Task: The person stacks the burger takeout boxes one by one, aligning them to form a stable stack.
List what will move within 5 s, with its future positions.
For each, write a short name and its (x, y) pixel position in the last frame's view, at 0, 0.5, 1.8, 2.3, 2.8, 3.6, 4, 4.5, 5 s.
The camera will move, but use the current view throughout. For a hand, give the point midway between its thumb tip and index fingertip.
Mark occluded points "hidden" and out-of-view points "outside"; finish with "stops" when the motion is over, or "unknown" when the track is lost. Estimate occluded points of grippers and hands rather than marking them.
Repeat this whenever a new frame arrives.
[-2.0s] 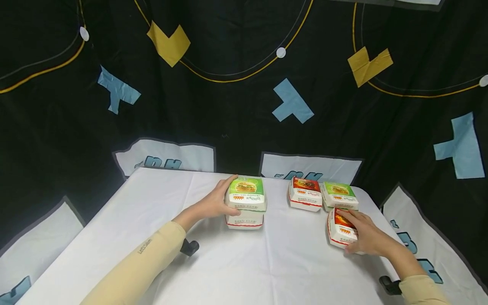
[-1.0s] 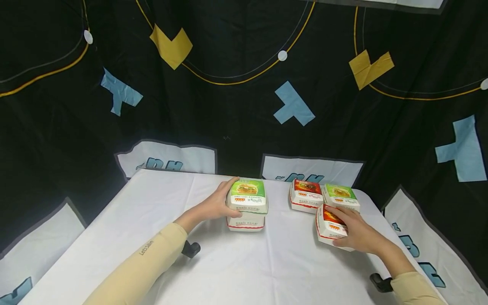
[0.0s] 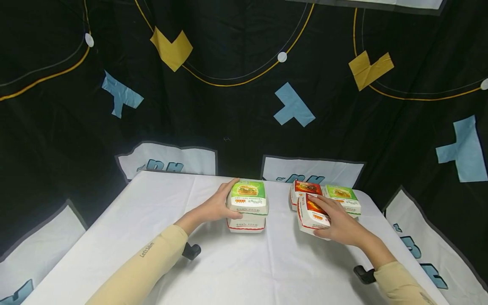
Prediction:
red and white burger box: (314, 215) (304, 204) (279, 188) (274, 186) (271, 184) (263, 182) (258, 181) (254, 181) (252, 181)
right hand: (303, 214) (293, 203) (270, 188) (265, 186) (262, 184) (254, 182) (250, 181) (245, 181) (242, 181)

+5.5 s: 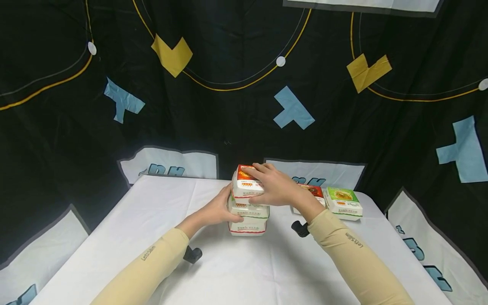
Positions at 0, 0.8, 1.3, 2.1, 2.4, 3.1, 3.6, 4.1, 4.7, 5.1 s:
left hand: (240, 200) (239, 201) (239, 202) (238, 201) (237, 200) (238, 200) (235, 195) (232, 183) stops

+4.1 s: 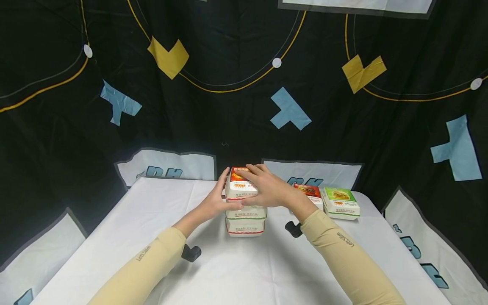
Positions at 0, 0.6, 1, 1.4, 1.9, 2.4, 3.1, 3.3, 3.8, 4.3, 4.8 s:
right hand: (234, 187) (234, 186) (234, 186) (233, 186) (233, 187) (242, 180) (267, 169) (273, 171) (282, 180) (288, 185) (291, 191)

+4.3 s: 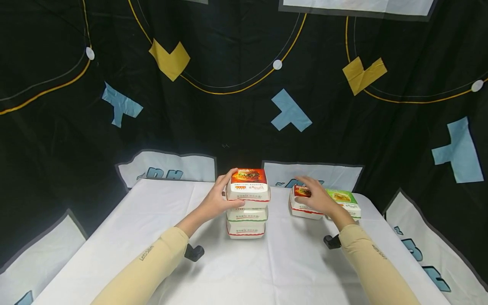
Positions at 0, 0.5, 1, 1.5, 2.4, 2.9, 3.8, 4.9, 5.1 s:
red and white burger box: (307, 202) (307, 202) (306, 202) (305, 203) (302, 206) (302, 206) (294, 191) (288, 168) (285, 166)
right hand: (289, 187) (292, 192) (292, 197) (293, 200) (292, 203) (291, 202) (284, 189) (281, 168) (278, 166)

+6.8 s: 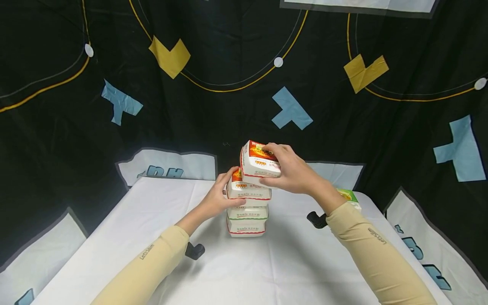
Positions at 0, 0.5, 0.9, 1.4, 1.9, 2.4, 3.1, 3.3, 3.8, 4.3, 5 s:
red and white burger box: (260, 163) (256, 164) (253, 165) (252, 166) (249, 166) stops
left hand: (236, 183) (235, 182) (235, 182) (233, 181) (233, 182) (233, 181) (233, 183) (233, 183) (233, 181) (231, 163) (236, 163)
right hand: (256, 164) (251, 164) (248, 165) (245, 165) (242, 164) stops

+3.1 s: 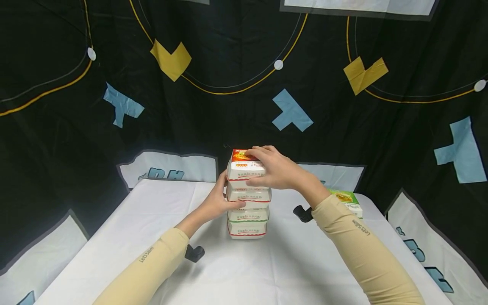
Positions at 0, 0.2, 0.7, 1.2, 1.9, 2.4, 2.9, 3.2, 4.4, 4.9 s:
left hand: (233, 184) (234, 184) (234, 183) (231, 164) (236, 165) stops
right hand: (241, 168) (241, 169) (242, 169) (241, 169) (241, 168) (248, 164) (267, 158) (279, 158) (308, 178) (314, 187)

